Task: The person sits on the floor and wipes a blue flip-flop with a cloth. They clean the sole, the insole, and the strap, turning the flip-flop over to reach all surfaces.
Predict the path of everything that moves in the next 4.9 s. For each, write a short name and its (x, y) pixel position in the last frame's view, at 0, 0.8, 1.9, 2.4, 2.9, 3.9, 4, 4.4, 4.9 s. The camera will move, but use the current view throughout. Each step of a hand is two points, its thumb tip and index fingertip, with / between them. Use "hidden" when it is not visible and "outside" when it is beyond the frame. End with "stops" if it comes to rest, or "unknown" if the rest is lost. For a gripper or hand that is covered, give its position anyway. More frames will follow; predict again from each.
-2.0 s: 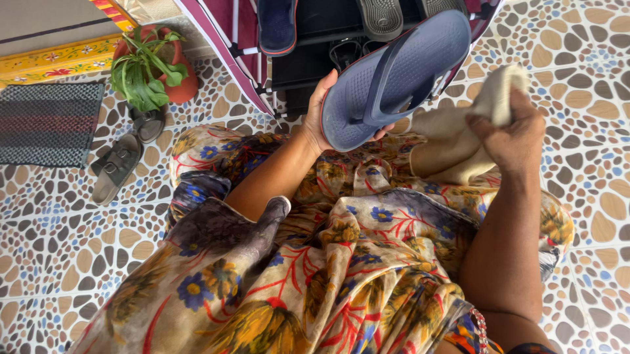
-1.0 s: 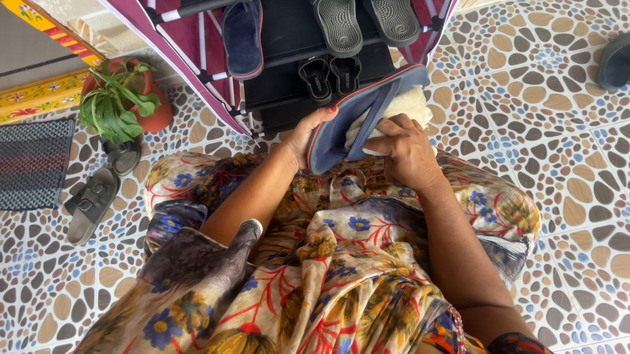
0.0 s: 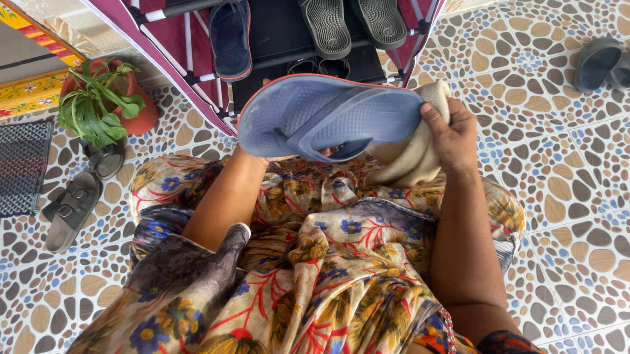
blue flip-flop with red trim: (330, 118) (301, 70) (315, 75) (318, 77) (320, 74) (330, 75) (340, 81) (347, 78) (377, 95)
cream wiping cloth: (415, 148) (381, 158) (371, 132) (366, 140) (371, 137) (351, 164) (353, 163) (361, 149) (392, 137)
left hand: (266, 89)/(327, 98) (330, 136)/(327, 94) (291, 80)/(331, 87) (283, 84)/(333, 83) (301, 83)/(341, 93) (313, 85)/(334, 93) (320, 93)/(342, 99) (333, 101)/(345, 91) (363, 129)/(366, 106)
right hand: (427, 105)/(424, 103) (379, 129)/(377, 130) (382, 122)/(384, 102) (368, 136)/(391, 95) (363, 128)/(376, 105) (346, 160)/(342, 140) (348, 155)/(344, 135) (352, 151)/(357, 119) (400, 102)/(399, 86)

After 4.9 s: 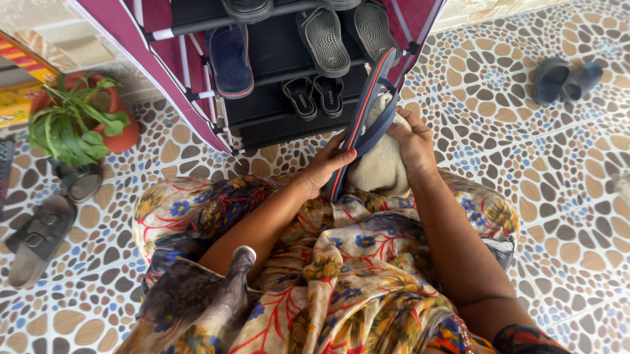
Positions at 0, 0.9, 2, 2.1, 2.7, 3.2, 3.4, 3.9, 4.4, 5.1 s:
blue flip-flop with red trim: (366, 120) (327, 111) (348, 112) (347, 112) (342, 112) (352, 117) (359, 115) (362, 112) (376, 118) (388, 102)
cream wiping cloth: (380, 159) (385, 163) (340, 159) (339, 154) (365, 188) (399, 171) (364, 147) (400, 176) (414, 160) (409, 173)
left hand: (354, 151)/(354, 130) (299, 124)/(344, 126) (319, 131)/(357, 139) (320, 131)/(357, 137) (326, 132)/(361, 136) (354, 161)/(342, 125) (360, 166)/(344, 126) (353, 166)/(351, 125) (351, 176)/(360, 130) (366, 169)/(361, 117)
right hand: (387, 127)/(386, 112) (385, 143)/(383, 126) (344, 181)/(336, 154) (344, 165)/(340, 145) (355, 147)/(352, 126) (392, 137)/(402, 117) (381, 156)/(362, 140) (394, 135)/(368, 129) (428, 94)/(417, 82) (408, 129)/(421, 114)

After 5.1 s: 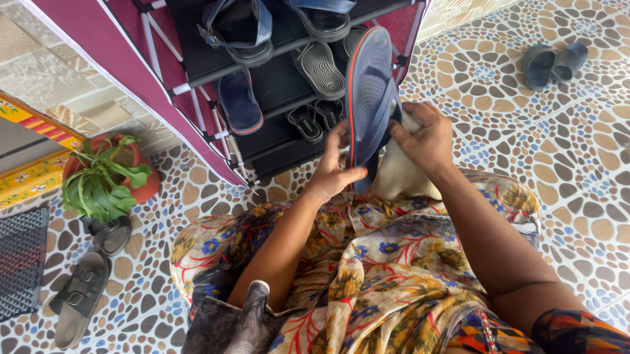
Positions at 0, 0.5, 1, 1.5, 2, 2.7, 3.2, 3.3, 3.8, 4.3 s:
blue flip-flop with red trim: (369, 103) (358, 112) (360, 112) (353, 110) (340, 108) (333, 114) (327, 120) (320, 117) (326, 112) (322, 104)
cream wiping cloth: (402, 165) (411, 144) (387, 177) (383, 176) (370, 169) (407, 180) (400, 171) (408, 176) (403, 189) (390, 190)
left hand: (361, 168)/(347, 121) (346, 114)/(356, 107) (363, 141)/(366, 123) (358, 138)/(360, 129) (353, 140)/(351, 113) (337, 134)/(334, 109) (294, 111)/(300, 106) (280, 109)/(288, 105) (286, 99)/(295, 93) (344, 128)/(286, 107)
right hand: (393, 125)/(401, 108) (394, 125)/(401, 106) (378, 144)/(363, 124) (376, 142)/(369, 127) (372, 148)/(356, 140) (401, 127)/(396, 117) (394, 132)/(397, 113) (395, 140)/(402, 122) (396, 151)/(389, 144) (395, 147)/(388, 141)

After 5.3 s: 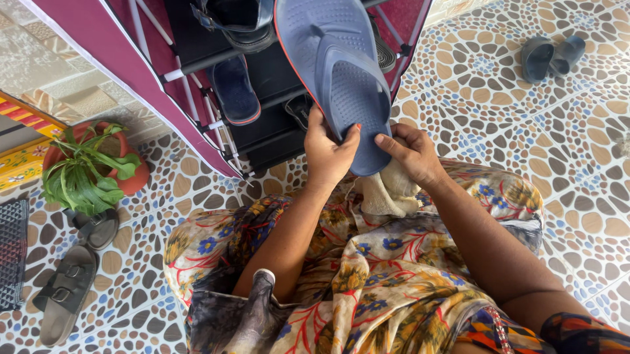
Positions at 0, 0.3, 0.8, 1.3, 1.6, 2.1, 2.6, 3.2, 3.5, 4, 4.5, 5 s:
blue flip-flop with red trim: (343, 79) (348, 81) (352, 73) (355, 79) (359, 80) (369, 77) (354, 74) (391, 73) (377, 76) (383, 73) (398, 78) (323, 86)
cream wiping cloth: (389, 189) (388, 190) (384, 184) (385, 184) (385, 184) (386, 183) (406, 179) (406, 162) (404, 159) (396, 161) (404, 161) (387, 128)
left hand: (357, 125)/(333, 96) (356, 133)/(325, 86) (352, 133)/(339, 96) (358, 127)/(343, 102) (362, 127)/(346, 96) (363, 132)/(348, 94) (360, 125)/(346, 104) (364, 108)/(358, 104) (352, 98)/(355, 105) (372, 106)/(354, 108) (373, 103)/(343, 70) (310, 91)/(308, 74)
right hand: (380, 138)/(377, 138) (381, 139)/(376, 141) (387, 136)/(379, 133) (376, 151)/(375, 135) (376, 140)/(378, 137) (379, 137)/(381, 137) (397, 135)/(393, 131) (400, 117)/(408, 115) (391, 121)/(400, 113) (380, 127)/(392, 115) (406, 116)/(409, 105) (377, 128)/(396, 106)

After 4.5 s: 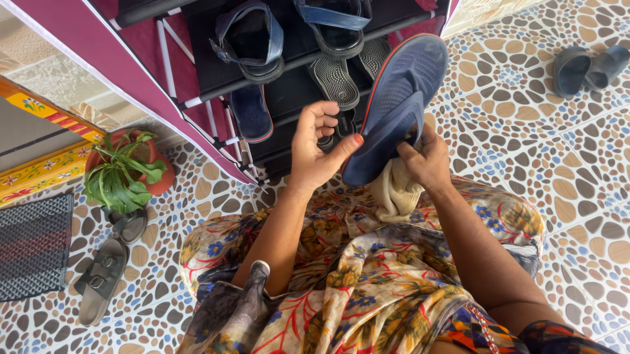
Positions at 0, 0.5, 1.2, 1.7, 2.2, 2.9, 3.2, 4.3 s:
blue flip-flop with red trim: (396, 108) (320, 118) (316, 148) (347, 119) (347, 124) (377, 148) (380, 147) (356, 125)
cream wiping cloth: (399, 187) (380, 158) (407, 195) (398, 195) (400, 194) (409, 189) (409, 187) (397, 160)
left hand: (360, 140)/(335, 108) (308, 123)/(307, 107) (258, 126)/(294, 103) (307, 128)/(326, 126) (339, 140)/(334, 128) (364, 163)/(364, 148) (365, 161)/(360, 141) (329, 135)/(366, 144)
right hand: (402, 144)/(407, 134) (371, 157)/(390, 137) (388, 175)/(379, 165) (391, 169)/(387, 162) (387, 177)/(384, 165) (397, 161)/(397, 156) (401, 159)/(396, 144) (394, 158)/(403, 131)

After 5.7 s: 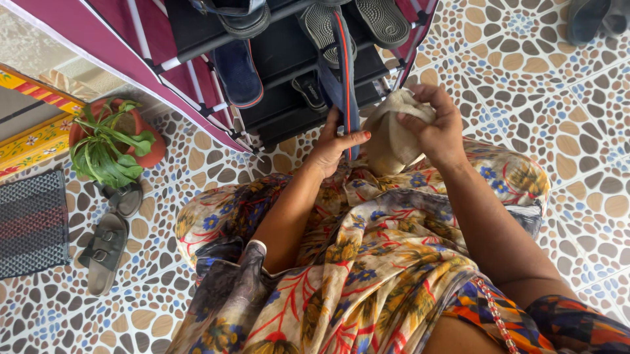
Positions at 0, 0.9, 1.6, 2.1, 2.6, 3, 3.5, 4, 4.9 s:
blue flip-flop with red trim: (343, 84) (377, 94) (377, 92) (379, 96) (381, 96) (394, 83) (388, 76) (359, 91) (335, 89)
cream wiping cloth: (396, 133) (395, 135) (379, 138) (390, 124) (411, 140) (408, 148) (398, 152) (394, 160) (380, 156)
left hand: (367, 136)/(348, 101) (378, 157)/(366, 108) (377, 161)/(367, 114) (381, 167)/(371, 121) (382, 166)/(363, 110) (371, 167)/(371, 107) (382, 135)/(360, 100) (369, 120)/(368, 99) (307, 111)/(349, 82)
right hand: (398, 118)/(409, 93) (394, 113)/(394, 99) (382, 136)/(376, 132) (391, 123)/(390, 115) (408, 101)/(419, 90) (419, 96)/(406, 101) (403, 109)/(399, 105) (382, 129)/(386, 118) (374, 148)/(374, 125)

